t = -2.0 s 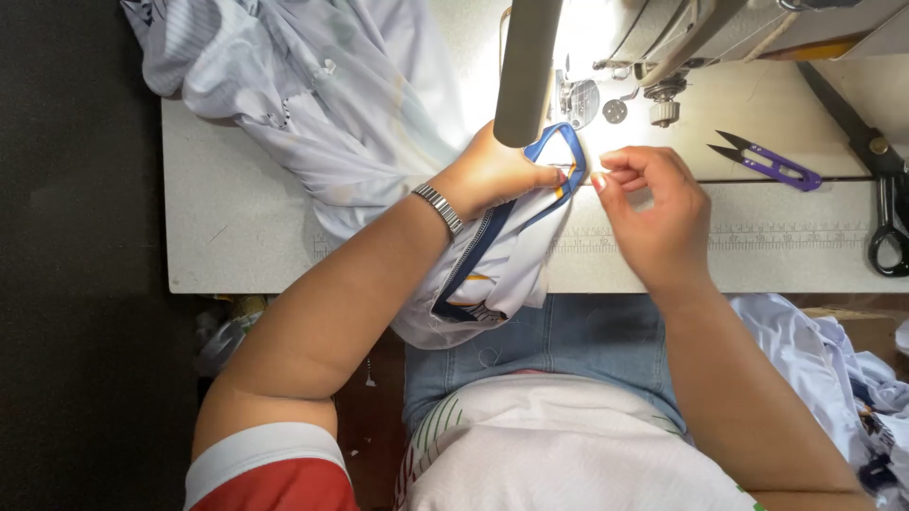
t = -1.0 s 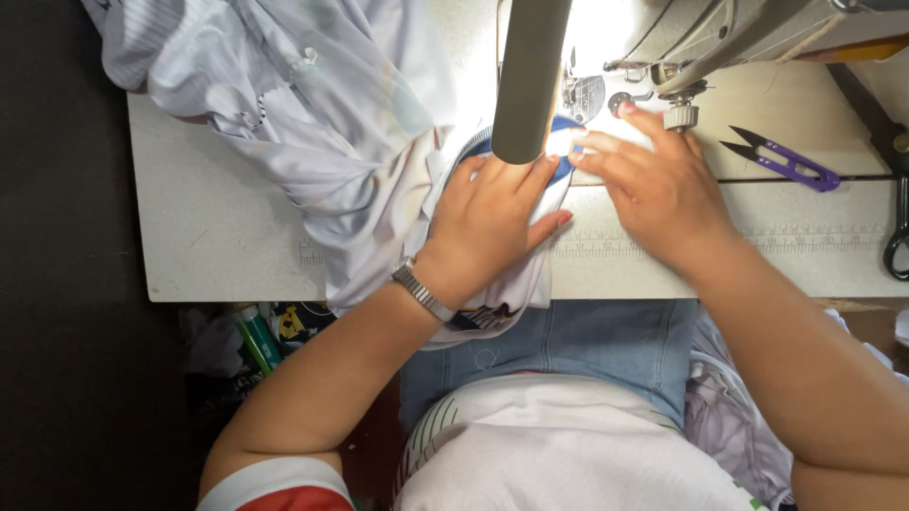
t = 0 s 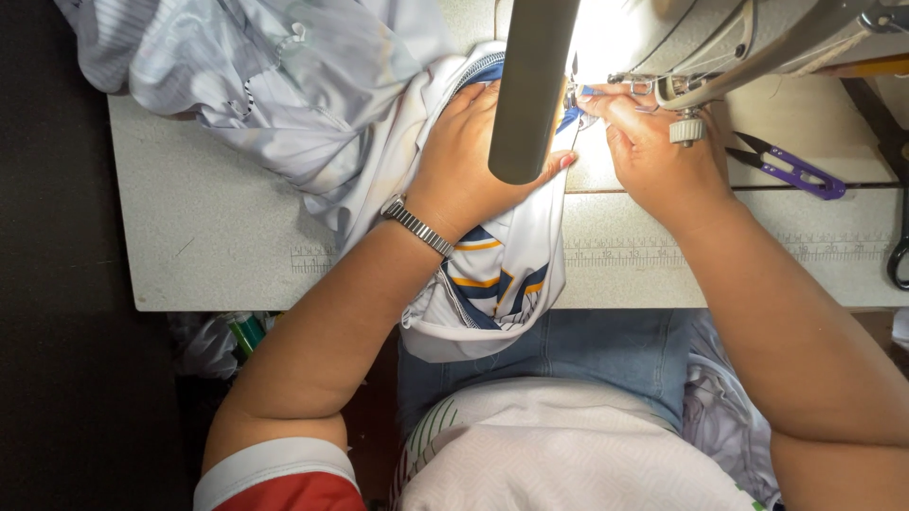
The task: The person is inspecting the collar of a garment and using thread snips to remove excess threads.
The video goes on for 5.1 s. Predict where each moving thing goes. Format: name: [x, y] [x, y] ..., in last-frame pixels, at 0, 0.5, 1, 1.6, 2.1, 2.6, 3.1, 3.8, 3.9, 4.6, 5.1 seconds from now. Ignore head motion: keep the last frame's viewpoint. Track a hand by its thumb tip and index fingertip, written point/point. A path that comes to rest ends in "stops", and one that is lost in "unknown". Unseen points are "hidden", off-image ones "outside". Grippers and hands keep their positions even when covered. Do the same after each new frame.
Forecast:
white jersey with blue trim: [386, 149] [388, 148] [336, 99] [322, 145] [325, 151] [344, 138] [344, 142] [339, 124] [339, 127] [341, 194] [361, 156]
left hand: [569, 158]/[540, 138] [575, 163]/[549, 134] [400, 212]/[387, 193] [425, 224]/[430, 228] [499, 277]/[498, 281] [587, 257]/[582, 166] [583, 260]/[578, 188] [579, 203]/[571, 129] [571, 212]/[557, 122] [430, 394]/[383, 420] [608, 307]/[610, 190]
right hand: [621, 120]/[585, 106] [621, 122]/[588, 101] [600, 207]/[595, 169] [526, 173]/[521, 165] [539, 184]/[536, 182] [571, 240]/[583, 228] [575, 226]/[583, 218] [592, 158]/[583, 158] [590, 146]/[580, 152] [521, 203]/[530, 201] [572, 285]/[576, 255]

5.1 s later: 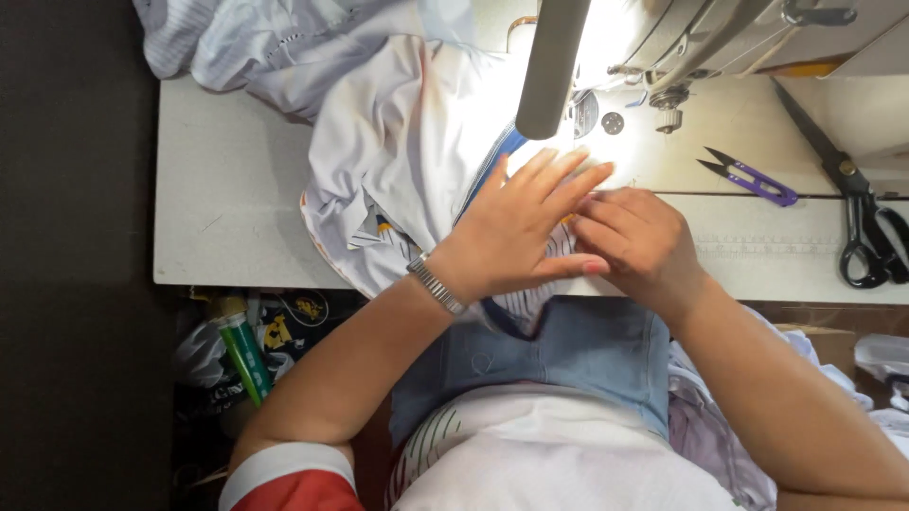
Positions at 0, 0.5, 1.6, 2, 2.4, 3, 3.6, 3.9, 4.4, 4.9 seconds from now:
white jersey with blue trim: [398, 128] [400, 133] [402, 127] [411, 125] [411, 131] [401, 116] [396, 104] [417, 144] [416, 136] [413, 136]
left hand: [604, 268]/[605, 168] [580, 273]/[578, 196] [560, 267]/[533, 292] [626, 295]/[636, 197] [574, 286]/[568, 218] [574, 225]/[561, 166] [462, 207]/[421, 187] [639, 414]/[593, 378] [573, 249]/[567, 182] [577, 222]/[558, 162]
right hand: [574, 245]/[576, 226] [573, 239]/[577, 234] [570, 150]/[571, 152] [584, 217]/[582, 222] [589, 240]/[577, 234] [584, 179]/[572, 178] [572, 151]/[572, 143] [591, 203]/[576, 197] [567, 218]/[580, 217] [558, 192]/[578, 187]

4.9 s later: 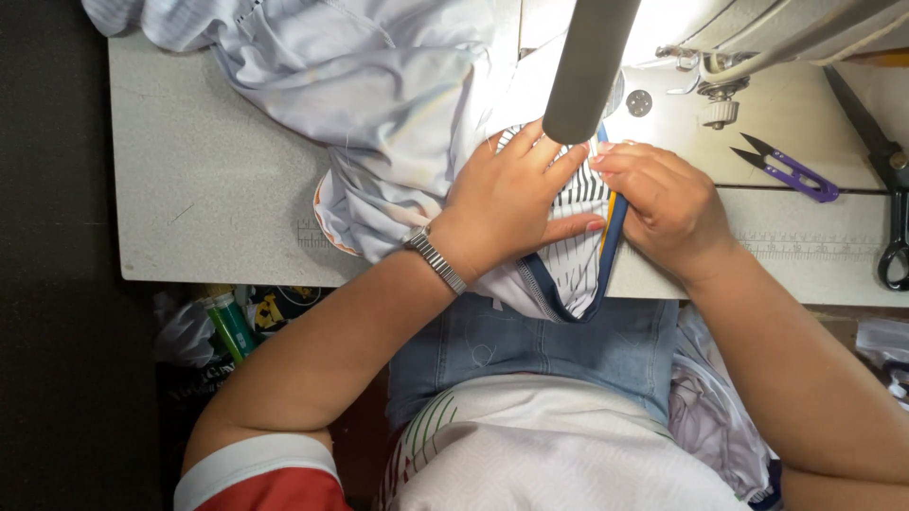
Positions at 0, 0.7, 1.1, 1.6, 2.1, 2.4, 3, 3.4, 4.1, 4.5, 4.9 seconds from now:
left hand: [595, 221]/[577, 152] [542, 212]/[543, 217] [634, 241]/[622, 132] [589, 229]/[581, 155] [523, 221]/[514, 187] [549, 253]/[548, 288] [591, 248]/[591, 148] [543, 210]/[562, 173] [579, 223]/[585, 153] [585, 198]/[587, 118] [484, 235]/[484, 227]
right hand: [578, 191]/[600, 185] [647, 145]/[603, 148] [618, 214]/[599, 174] [630, 155]/[601, 157] [622, 195]/[570, 177] [650, 172]/[662, 170] [625, 153]/[607, 140] [607, 158]/[601, 166] [604, 160]/[603, 163] [622, 120]/[601, 126] [628, 222]/[630, 219]

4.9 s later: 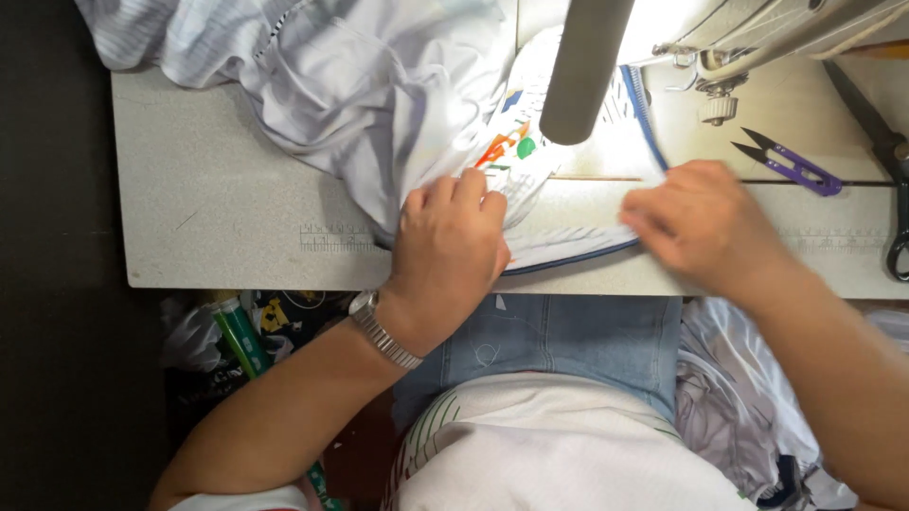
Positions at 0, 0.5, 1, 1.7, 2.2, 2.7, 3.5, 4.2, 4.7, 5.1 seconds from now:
white jersey with blue trim: [419, 114] [411, 118] [401, 104] [413, 111] [410, 106] [413, 114] [398, 96] [404, 98] [407, 114] [406, 110]
left hand: [484, 236]/[483, 228] [583, 256]/[619, 242] [560, 165]/[525, 120] [577, 189]/[552, 145] [586, 163]/[537, 138] [516, 249]/[499, 228] [569, 254]/[500, 167] [526, 154]/[510, 114] [622, 235]/[621, 146] [609, 218]/[566, 146]
right hand: [627, 220]/[629, 217] [588, 191]/[586, 184] [574, 209]/[592, 219] [583, 212]/[610, 225] [608, 171]/[612, 193] [633, 231]/[628, 221] [614, 196]/[609, 197] [630, 256]/[628, 251] [609, 155]/[587, 154] [617, 187]/[592, 187]

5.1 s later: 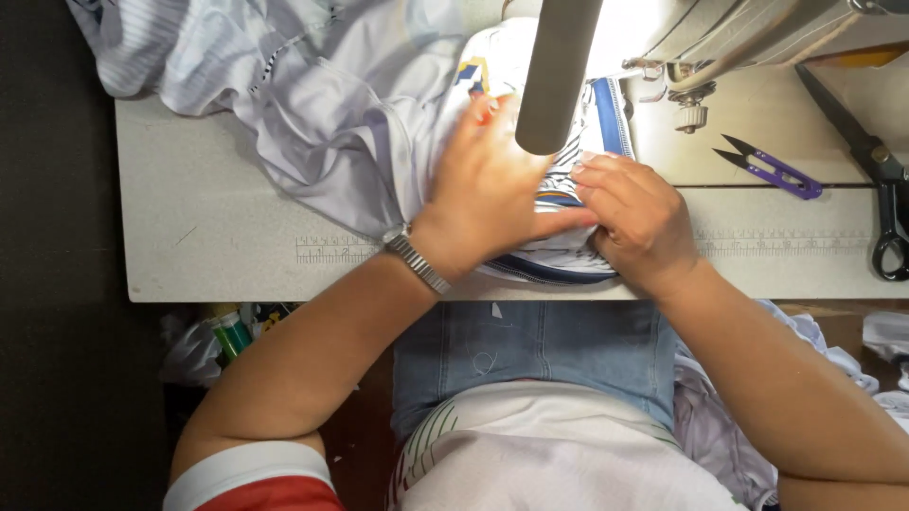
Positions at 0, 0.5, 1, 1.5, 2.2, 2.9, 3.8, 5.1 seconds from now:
left hand: [596, 220]/[553, 151] [595, 236]/[570, 157] [604, 227]/[572, 150] [607, 203]/[575, 132] [649, 265]/[616, 219] [589, 231]/[591, 136] [576, 214]/[569, 135] [563, 228]/[576, 206]
right hand: [603, 189]/[579, 191] [605, 191]/[590, 194] [614, 172]/[595, 183] [607, 151]/[596, 156] [609, 180]/[620, 179] [616, 182]/[583, 172] [628, 162]/[586, 149] [601, 203]/[596, 188]

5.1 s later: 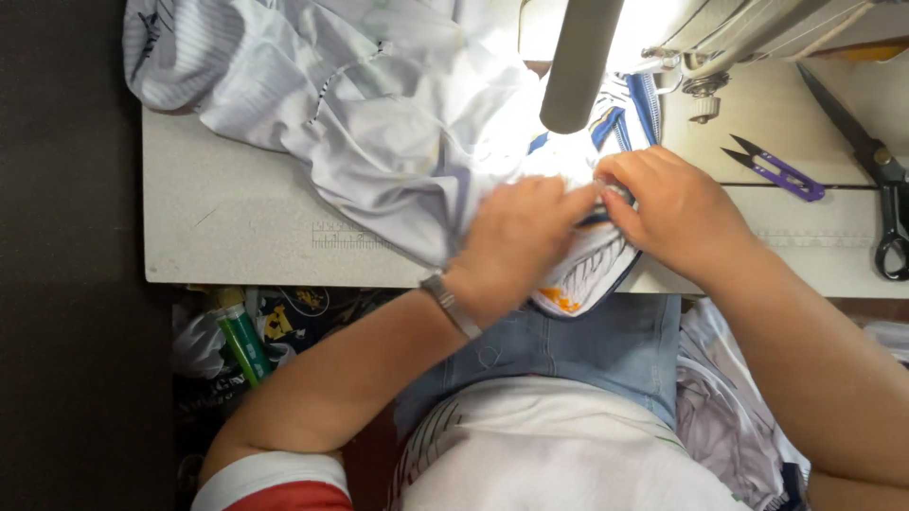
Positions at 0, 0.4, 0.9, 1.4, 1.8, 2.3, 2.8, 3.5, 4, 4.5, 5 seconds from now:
white jersey with blue trim: [419, 128] [407, 127] [400, 130] [400, 122] [398, 127] [399, 130] [390, 131] [390, 122] [397, 116] stops
left hand: [573, 220]/[587, 199] [538, 196]/[552, 194] [549, 186]/[526, 180] [576, 214]/[579, 139] [580, 224]/[575, 155] [586, 203]/[579, 135] [496, 167]/[498, 175] [519, 141]/[506, 143] [529, 151]/[533, 150] [555, 183]/[579, 172] [586, 228]/[577, 147]
right hand: [609, 198]/[605, 183] [612, 169]/[601, 149] [585, 132]/[580, 132] [585, 155]/[589, 158] [595, 155]/[594, 154] [597, 135]/[597, 133] [609, 210]/[613, 211] [556, 123]/[575, 131] [570, 127]/[580, 122] [567, 148]/[572, 148] [574, 175]/[582, 174]

